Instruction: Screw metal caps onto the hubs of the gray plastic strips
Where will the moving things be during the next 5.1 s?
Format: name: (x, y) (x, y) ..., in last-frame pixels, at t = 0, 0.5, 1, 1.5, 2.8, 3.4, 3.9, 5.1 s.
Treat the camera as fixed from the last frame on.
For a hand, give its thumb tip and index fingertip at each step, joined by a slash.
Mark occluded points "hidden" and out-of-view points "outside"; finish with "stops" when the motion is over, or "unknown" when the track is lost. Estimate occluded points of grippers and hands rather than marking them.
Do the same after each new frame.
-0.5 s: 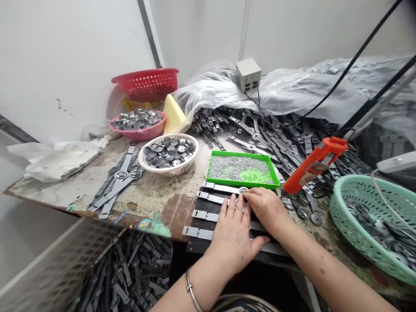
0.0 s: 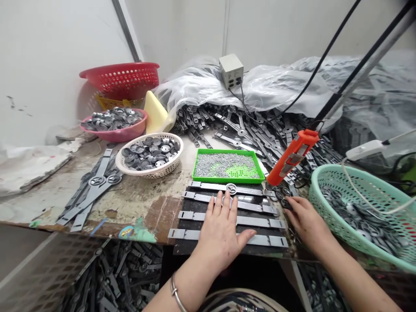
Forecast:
round spoked metal cap: (286, 204) (239, 201) (225, 203) stops
left hand: (255, 232)/(237, 198) (249, 230)/(225, 197) (248, 234)/(222, 200) (246, 232)/(221, 199) (252, 246)/(222, 202) (249, 247)/(221, 205) (246, 244)/(222, 204) (232, 247)/(217, 216)
right hand: (288, 207)/(284, 200) (245, 204)/(240, 201) (229, 210)/(223, 206) (296, 211)/(288, 199) unknown

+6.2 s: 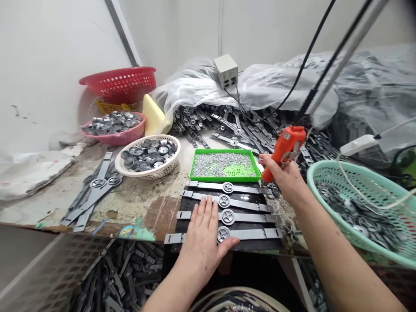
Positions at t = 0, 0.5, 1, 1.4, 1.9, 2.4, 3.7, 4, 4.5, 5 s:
orange electric screwdriver: (284, 153) (285, 153) (273, 130) (251, 134) (251, 136) (252, 133) (256, 131) (261, 131) (264, 128) (246, 134)
left hand: (235, 238)/(219, 201) (247, 225)/(229, 192) (249, 218)/(232, 188) unknown
right hand: (264, 158)/(264, 157) (265, 163)/(266, 157) (250, 138)/(258, 140) (233, 139)/(240, 142) (233, 143)/(239, 147) (234, 139)/(240, 144) (224, 149)/(233, 152) (221, 150)/(230, 156) (229, 144)/(238, 152) (222, 145)/(231, 149)

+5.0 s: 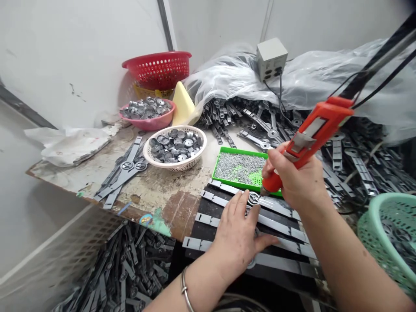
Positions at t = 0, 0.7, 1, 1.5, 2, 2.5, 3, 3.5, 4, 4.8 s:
orange electric screwdriver: (307, 143) (294, 146) (290, 148) (283, 148) (278, 143) (278, 146) (291, 137) (289, 137) (295, 132) (303, 164)
right hand: (269, 152)/(277, 158) (257, 156)/(267, 159) (256, 158)/(265, 161) (249, 164)/(257, 165) (250, 157)/(255, 162) (251, 156)/(259, 164) (266, 140)/(272, 145) (263, 143)/(268, 149) (267, 138)/(271, 144) (263, 172)/(270, 180)

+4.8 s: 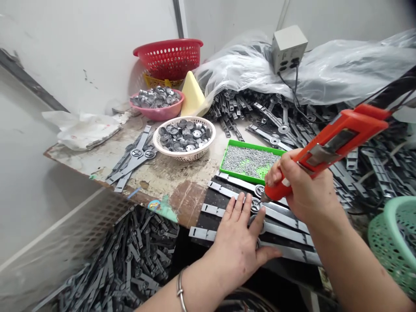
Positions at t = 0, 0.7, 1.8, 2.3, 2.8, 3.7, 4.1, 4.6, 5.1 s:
orange electric screwdriver: (323, 153) (312, 155) (312, 155) (301, 159) (307, 148) (315, 134) (310, 136) (309, 136) (358, 131)
left hand: (284, 257)/(266, 209) (282, 255)/(263, 207) (281, 255)/(263, 208) (282, 256)/(263, 209) (280, 254)/(262, 207) (276, 248)/(264, 205) (274, 248)/(264, 205) (275, 247)/(264, 205) (283, 266)/(272, 216)
right hand: (278, 160)/(283, 170) (277, 159)/(280, 169) (271, 163)/(278, 170) (261, 164)/(269, 172) unknown

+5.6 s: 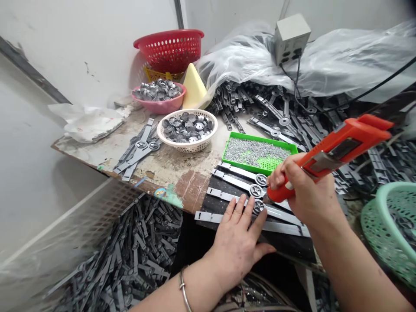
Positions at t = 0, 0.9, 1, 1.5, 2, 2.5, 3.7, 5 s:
orange electric screwdriver: (328, 158) (329, 160) (328, 161) (328, 163) (323, 163) (306, 159) (309, 128) (339, 168)
left hand: (274, 251)/(267, 211) (271, 243)/(267, 212) (270, 243)/(267, 212) (269, 241)/(266, 211) (265, 235)/(266, 211) (263, 231)/(266, 211) unknown
right hand: (282, 163)/(287, 172) (283, 169)/(287, 176) (283, 169)/(287, 175) (284, 170)/(288, 176) (278, 172)/(282, 177) (268, 164)/(274, 174) (282, 131)/(285, 140) (294, 179)/(292, 188)

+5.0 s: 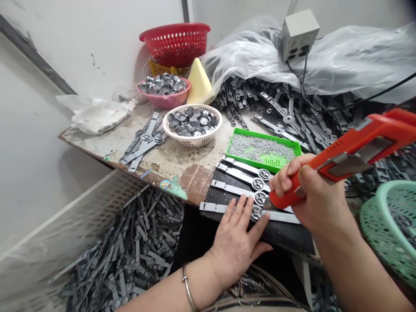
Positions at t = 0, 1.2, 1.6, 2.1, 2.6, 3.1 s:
orange electric screwdriver: (343, 158) (330, 172) (327, 174) (324, 174) (324, 176) (319, 177)
right hand: (299, 168)/(296, 178) (286, 182)/(285, 183) (287, 184)/(285, 185) (287, 184)/(285, 182) (287, 186)/(285, 185) (279, 183)/(281, 187)

